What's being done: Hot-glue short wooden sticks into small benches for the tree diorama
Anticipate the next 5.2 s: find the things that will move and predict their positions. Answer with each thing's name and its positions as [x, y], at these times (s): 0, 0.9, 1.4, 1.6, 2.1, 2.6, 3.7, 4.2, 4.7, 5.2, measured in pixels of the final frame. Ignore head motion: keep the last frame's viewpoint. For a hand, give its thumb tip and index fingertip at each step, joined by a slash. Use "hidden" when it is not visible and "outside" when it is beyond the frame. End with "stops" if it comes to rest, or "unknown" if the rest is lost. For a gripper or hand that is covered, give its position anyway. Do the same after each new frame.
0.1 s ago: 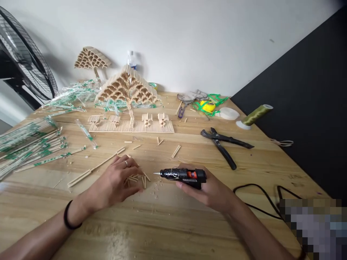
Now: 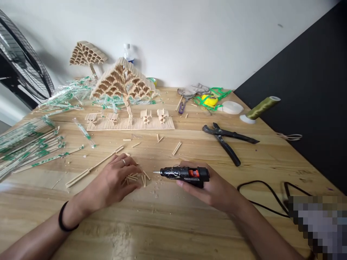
black hot glue gun: [184, 174] [196, 157] [213, 143] [215, 140] [215, 139] [203, 146] [199, 150] [201, 149] stops
long bare wooden chopstick pair: [95, 167] [95, 167] [111, 156] [113, 156] hidden hidden [40, 169] [52, 168] [64, 167] [64, 167]
left hand: [141, 181]/[145, 175] [127, 156]/[126, 159] [117, 144]/[114, 146] [116, 145]/[119, 144] [129, 146]/[132, 142] [115, 155]/[121, 149] [54, 159]/[52, 159] [111, 149]/[116, 144] [129, 141]/[133, 142] [134, 149]/[139, 153]
right hand: [177, 183]/[182, 184] [185, 160]/[191, 166] [202, 145]/[202, 153] [205, 143]/[203, 150] [206, 143]/[200, 144] [196, 150]/[192, 153] [193, 153]/[193, 159] [194, 153]/[195, 159] [194, 152]/[193, 157] [195, 152]/[194, 156]

